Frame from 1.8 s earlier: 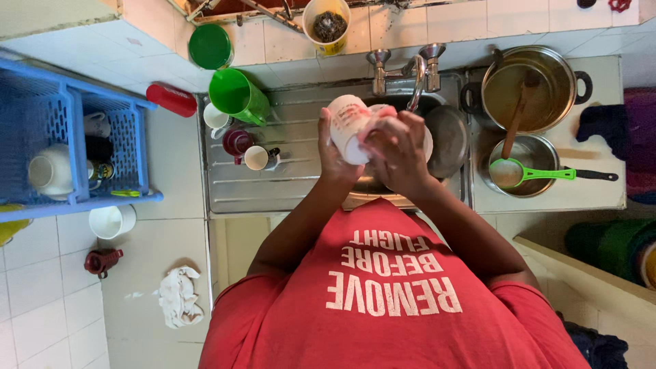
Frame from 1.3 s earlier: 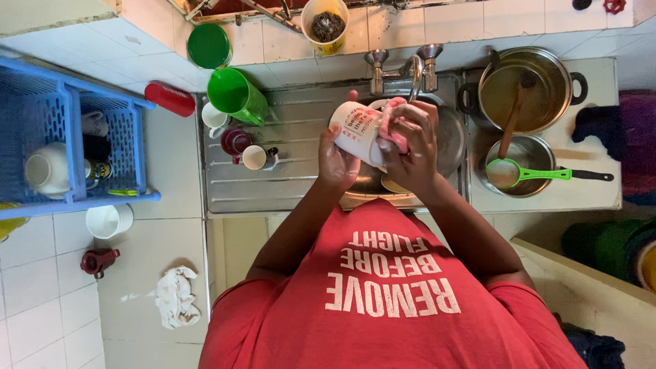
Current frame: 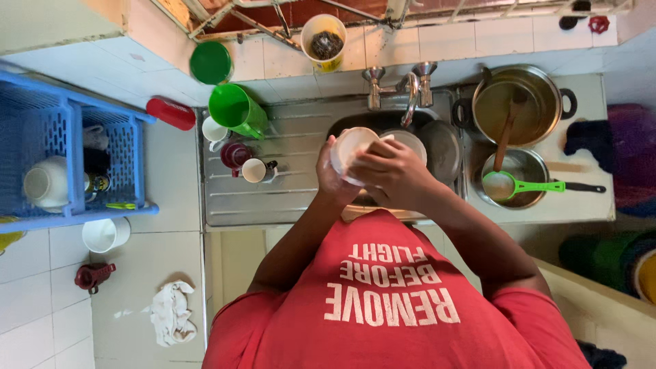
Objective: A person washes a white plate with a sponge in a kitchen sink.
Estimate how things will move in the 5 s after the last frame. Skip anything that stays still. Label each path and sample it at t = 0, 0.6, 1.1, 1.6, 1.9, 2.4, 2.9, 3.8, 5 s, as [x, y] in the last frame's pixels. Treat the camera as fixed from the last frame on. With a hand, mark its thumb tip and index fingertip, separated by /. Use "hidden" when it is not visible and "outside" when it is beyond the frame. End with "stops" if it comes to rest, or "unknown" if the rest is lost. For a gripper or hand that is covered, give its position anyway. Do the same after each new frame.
white mug with printed text: [353, 153] [354, 154] [360, 151] [361, 139] [358, 129] [358, 138] [352, 150] [349, 147] [350, 153]
soapy pink sponge: [363, 159] [376, 138] [381, 129] [386, 122] [363, 154] [369, 167] [368, 169] [359, 172] [365, 162]
left hand: [333, 143]/[352, 140] [334, 142]/[351, 139] [337, 140]/[346, 134] [345, 139]/[348, 134] [335, 135]/[355, 129] [341, 151]/[363, 142] [343, 145]/[359, 155] [337, 145]/[360, 149] [338, 146]/[356, 144]
right hand: [361, 185]/[357, 180] [377, 163]/[370, 157] [378, 148]/[372, 140] [378, 150]/[373, 139] [364, 175]/[358, 167] [374, 191]/[362, 178] [374, 191]/[366, 183] [364, 198]/[353, 190] [365, 177]/[364, 168]

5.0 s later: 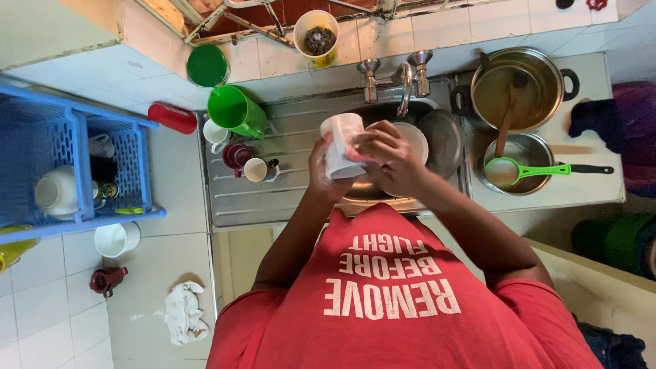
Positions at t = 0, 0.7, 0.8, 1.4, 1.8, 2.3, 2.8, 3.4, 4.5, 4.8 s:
white mug with printed text: [343, 145] [351, 152] [353, 150] [357, 161] [345, 149] [338, 136] [328, 134] [326, 134] [333, 134] [325, 130]
soapy pink sponge: [357, 152] [365, 150] [370, 145] [367, 127] [372, 127] [353, 154] [345, 141] [348, 144] [342, 157] [334, 145]
left hand: [331, 138]/[349, 135] [340, 149]/[360, 151] [342, 151]/[359, 150] [358, 162]/[356, 126] [337, 147]/[353, 133] [311, 124]/[341, 118] [305, 125]/[327, 117] [298, 125]/[326, 117] [312, 118]/[334, 117] [304, 115]/[328, 114]
right hand: [357, 166]/[356, 158] [370, 175]/[355, 169] [375, 163]/[364, 159] [379, 146]/[369, 142] [378, 148]/[374, 150] [357, 170]/[356, 162] [357, 174]/[342, 156] [357, 176]/[345, 162] [343, 179]/[343, 173] [339, 171]/[340, 170]

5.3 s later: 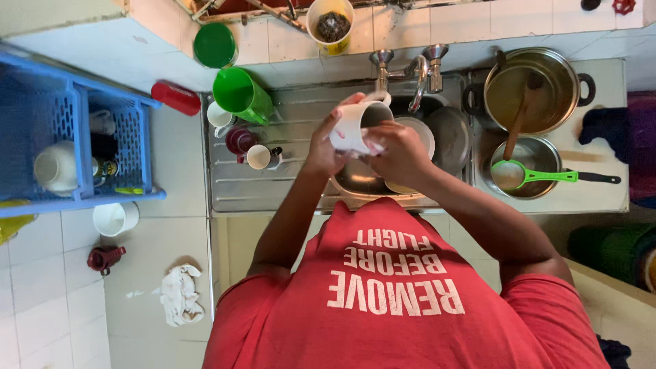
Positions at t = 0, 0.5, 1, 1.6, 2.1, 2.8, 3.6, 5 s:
white mug with printed text: [359, 126] [357, 135] [357, 140] [360, 141] [358, 141] [359, 140] [354, 150] [348, 148]
left hand: [337, 116]/[350, 105] [340, 119]/[367, 126] [332, 139]/[348, 124] [334, 134]/[356, 122] [342, 129]/[363, 125] [347, 125]/[356, 141] [336, 134]/[358, 128] [331, 136]/[351, 133]
right hand: [363, 164]/[366, 154] [374, 153]/[375, 152] [371, 177]/[370, 170] [371, 170]/[374, 171] [367, 155]/[363, 147] [343, 148]/[337, 143] [383, 168]/[384, 171] [362, 160]/[367, 166]

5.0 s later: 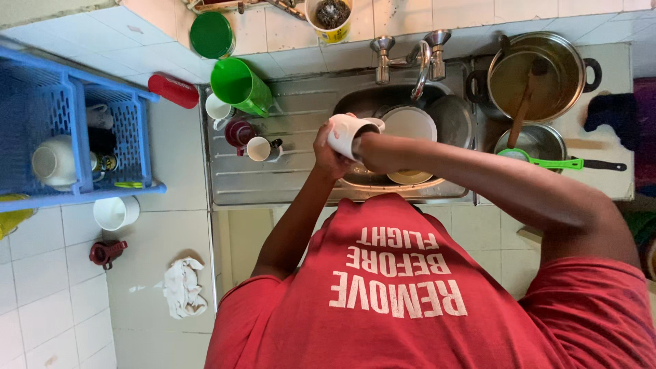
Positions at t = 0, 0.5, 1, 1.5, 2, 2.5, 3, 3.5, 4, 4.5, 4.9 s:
white mug with printed text: [350, 136] [347, 122] [349, 127] [340, 123] [341, 121] [346, 115] [351, 125] [354, 126] [357, 128] [339, 107] [338, 116]
soapy pink sponge: hidden hidden hidden hidden [361, 130] [356, 115] hidden hidden hidden [355, 113] [348, 117]
left hand: [332, 124]/[352, 120] [332, 118]/[349, 115] [335, 115]/[357, 109] [324, 112]/[340, 105] [319, 109]/[338, 98] [326, 105]/[353, 97] [334, 114]/[358, 109] [340, 115]/[367, 112] [347, 113]/[368, 112] [314, 103]/[334, 93] [318, 107]/[346, 98]
right hand: [364, 148]/[369, 154] [353, 139]/[364, 146] [357, 137]/[360, 137] [363, 145]/[371, 149] [354, 122]/[353, 126] [369, 144]/[367, 142] [370, 141]/[371, 138] [355, 144]/[353, 143] [365, 143]/[367, 146] [345, 132]/[351, 126] [363, 135]/[351, 132]

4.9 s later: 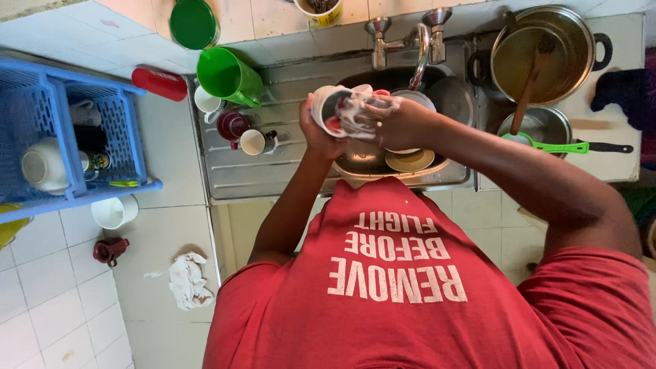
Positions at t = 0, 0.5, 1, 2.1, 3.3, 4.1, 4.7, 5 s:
white mug with printed text: [333, 110] [331, 106] [333, 113] [346, 123] [343, 120] [343, 128] stops
soapy pink sponge: [343, 114] [335, 123] [355, 122] [368, 141] [369, 137] [368, 131] [383, 127] hidden
left hand: [312, 100]/[341, 90] [312, 105]/[342, 93] [345, 144]/[328, 119] [316, 116]/[341, 92] [348, 147]/[325, 103] [318, 138]/[332, 109] [331, 134]/[344, 105] [325, 138]/[332, 106]
right hand: [360, 133]/[347, 130] [334, 159]/[324, 136] [352, 135]/[353, 117] [369, 156]/[363, 125] [358, 160]/[360, 132] [371, 164]/[367, 158] [377, 161]/[376, 157] [372, 162]/[368, 161]

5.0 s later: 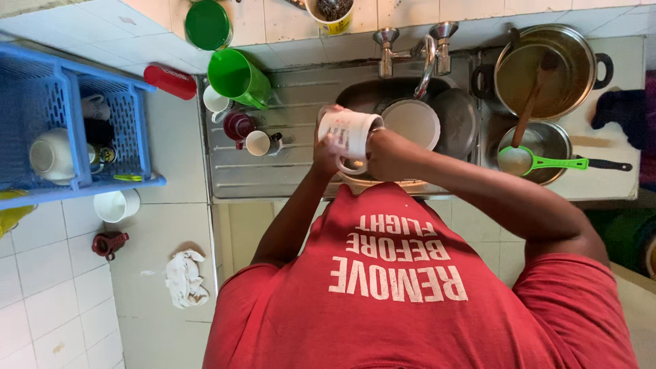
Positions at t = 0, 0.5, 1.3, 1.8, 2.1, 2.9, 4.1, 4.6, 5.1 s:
white mug with printed text: [348, 134] [350, 130] [351, 150] [345, 122] [345, 117] [336, 120] [294, 108] [281, 108] [287, 111]
soapy pink sponge: hidden hidden [357, 106] [349, 141] [355, 138] [352, 130] [469, 158] [461, 147] [471, 149]
left hand: [327, 141]/[336, 111] [332, 109]/[343, 107] [355, 121]/[371, 122] [348, 120]/[351, 120] [370, 125]/[342, 135] [322, 112]/[350, 102] [309, 111]/[282, 94] [294, 120]/[282, 97] [392, 146]/[386, 127]
right hand: [372, 168]/[369, 166] [360, 160]/[363, 156] [357, 136]/[357, 111] [355, 171]/[340, 147] [348, 158]/[334, 140] [343, 157]/[340, 138] [475, 159]/[477, 149] [462, 148]/[464, 142] [473, 147]/[477, 143]

